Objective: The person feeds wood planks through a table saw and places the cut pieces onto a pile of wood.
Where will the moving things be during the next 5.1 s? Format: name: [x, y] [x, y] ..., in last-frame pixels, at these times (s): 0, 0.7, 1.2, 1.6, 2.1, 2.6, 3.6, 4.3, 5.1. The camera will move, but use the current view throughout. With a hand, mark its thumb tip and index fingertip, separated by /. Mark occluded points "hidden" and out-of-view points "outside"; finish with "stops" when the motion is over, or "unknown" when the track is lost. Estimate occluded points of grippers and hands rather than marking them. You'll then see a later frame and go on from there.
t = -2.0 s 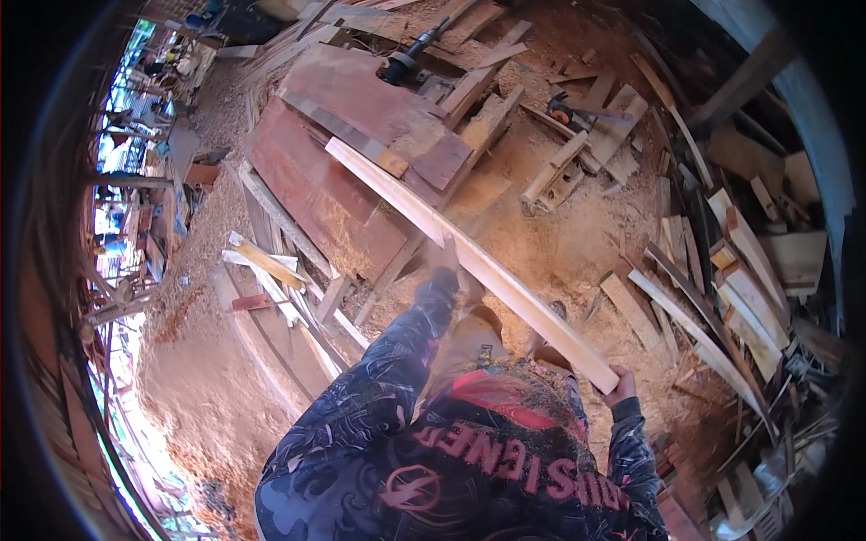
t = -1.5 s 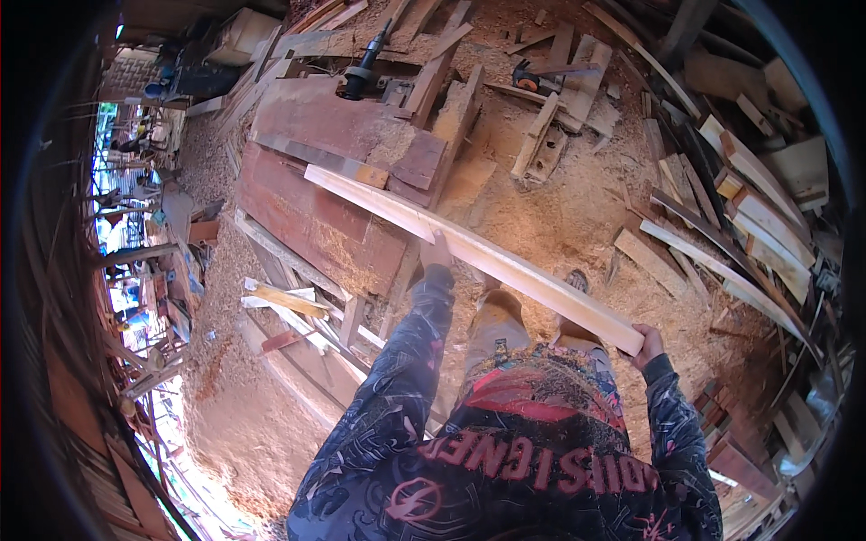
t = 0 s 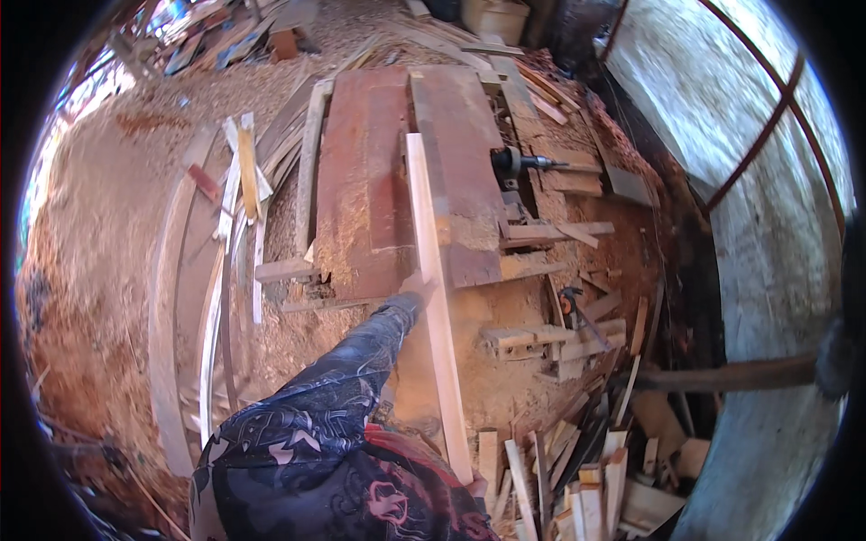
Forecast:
long wooden plank: [437, 304] [437, 279] [438, 267] [437, 255] [433, 233] [429, 209] [418, 174] stops
left hand: [437, 280]/[424, 275] [438, 258]/[425, 252] [437, 243]/[423, 235] [432, 227]/[423, 225] [448, 258]/[432, 236] [445, 235]/[430, 215] [438, 199]/[426, 180] [451, 223]/[431, 207] [446, 215]/[429, 194]
right hand: [455, 470]/[458, 468] [467, 446]/[464, 442] [465, 435]/[458, 429] [469, 420]/[456, 415] [457, 412]/[451, 405] [466, 383]/[451, 376] [430, 338]/[439, 336] [440, 315]/[442, 310] [445, 300]/[440, 264]

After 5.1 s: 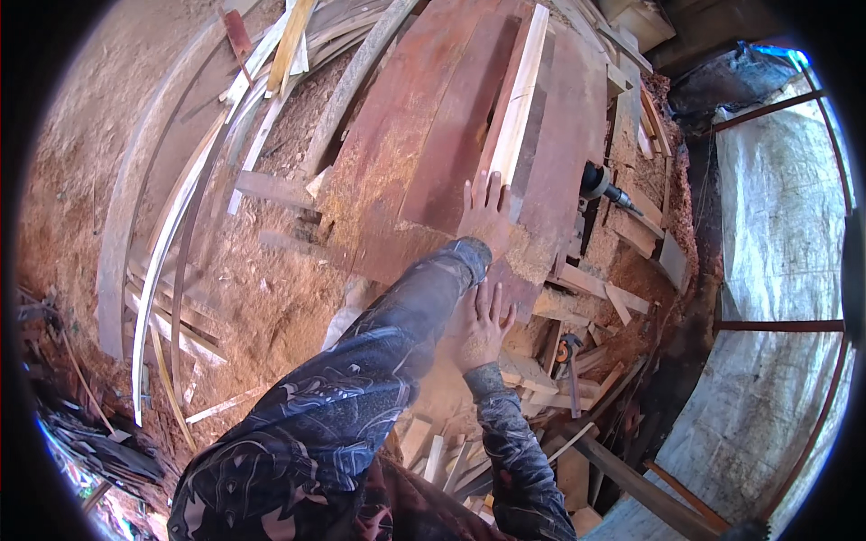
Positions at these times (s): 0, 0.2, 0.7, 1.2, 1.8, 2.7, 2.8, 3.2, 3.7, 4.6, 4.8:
long wooden plank: [506, 156] [507, 148] [513, 122] [511, 113] [516, 98] [513, 90] [514, 87] [516, 76] [517, 68] [525, 50] [525, 43]
left hand: [512, 221]/[505, 184] [510, 213]/[508, 178] [518, 190]/[512, 157] [465, 264]/[475, 238] [479, 232]/[484, 216] [350, 182]/[324, 167] stops
right hand: [460, 326]/[477, 285] [464, 320]/[478, 279] [479, 289]/[487, 255] [476, 277]/[488, 234] [493, 245]/[498, 203] [481, 201]/[504, 169] [485, 199]/[509, 161] [497, 184]/[522, 136] [495, 160]/[526, 122] [512, 133]/[531, 99] [513, 129]/[534, 92]

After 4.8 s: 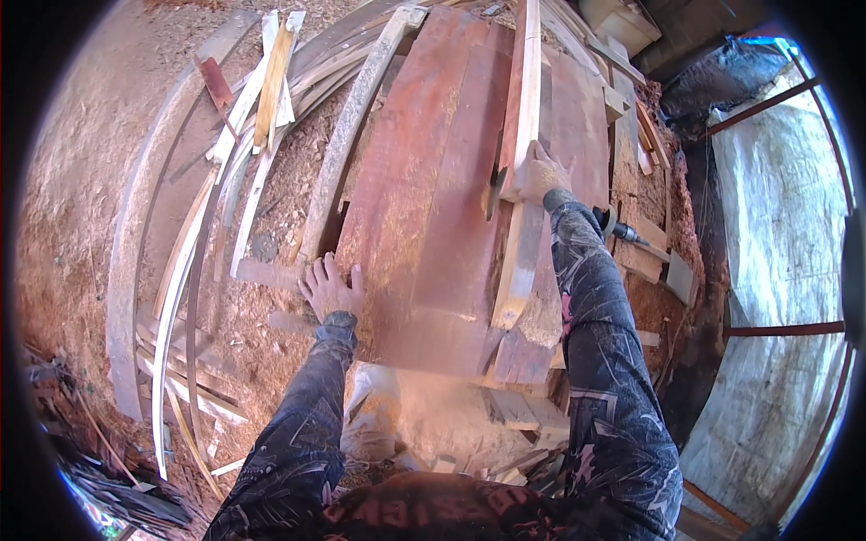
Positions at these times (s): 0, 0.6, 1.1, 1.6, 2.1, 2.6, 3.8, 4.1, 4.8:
long wooden plank: [524, 89] [523, 43] [526, 33] outside outside [421, 521] [431, 459] [438, 442] [431, 423]
left hand: [354, 269]/[325, 255] [355, 281]/[326, 263] [358, 283]/[328, 265] [360, 276]/[330, 259] [362, 288]/[365, 287] [355, 413]/[397, 389] [407, 489]/[440, 484] [432, 449]/[451, 437] [454, 356]/[441, 356]
right hand: [518, 190]/[537, 144] [529, 137]/[539, 97] [538, 83]/[554, 82] [522, 20]/[551, 31] outside outside outside outside/[412, 538] outside/[410, 531]

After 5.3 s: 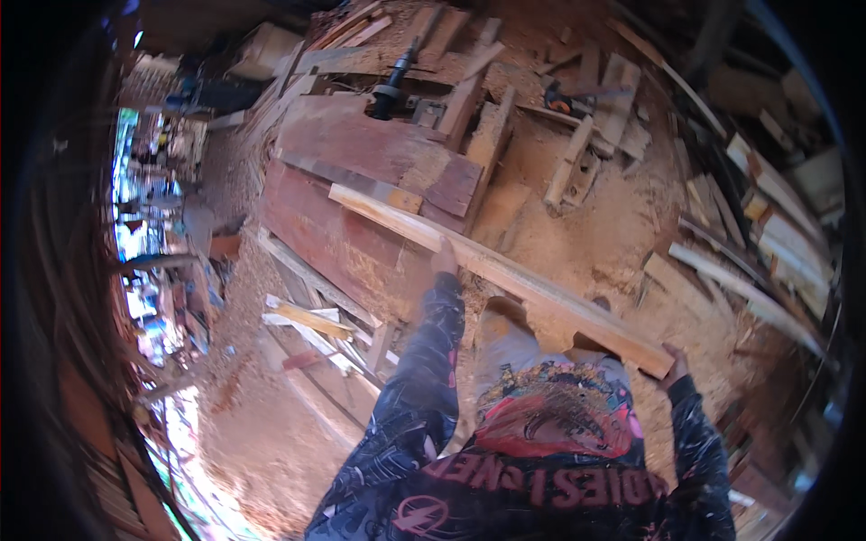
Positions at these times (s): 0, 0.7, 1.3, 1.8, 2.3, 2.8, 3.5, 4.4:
long wooden plank: [498, 272] [467, 237] [438, 221] [408, 211] [378, 198] [359, 206] [343, 210] [317, 200]
left hand: [441, 235]/[451, 248] [427, 211]/[431, 227] [409, 207]/[396, 226] [431, 213]/[401, 216] [393, 193]/[367, 201] [374, 191]/[352, 195] [522, 415]/[524, 420] [522, 386]/[527, 390]
right hand: [668, 342]/[653, 343] [644, 316]/[630, 319] [614, 292]/[598, 298] [584, 275]/[566, 282] [546, 244]/[528, 263] [496, 252]/[468, 232] [451, 241]/[429, 221] [405, 213]/[374, 194]

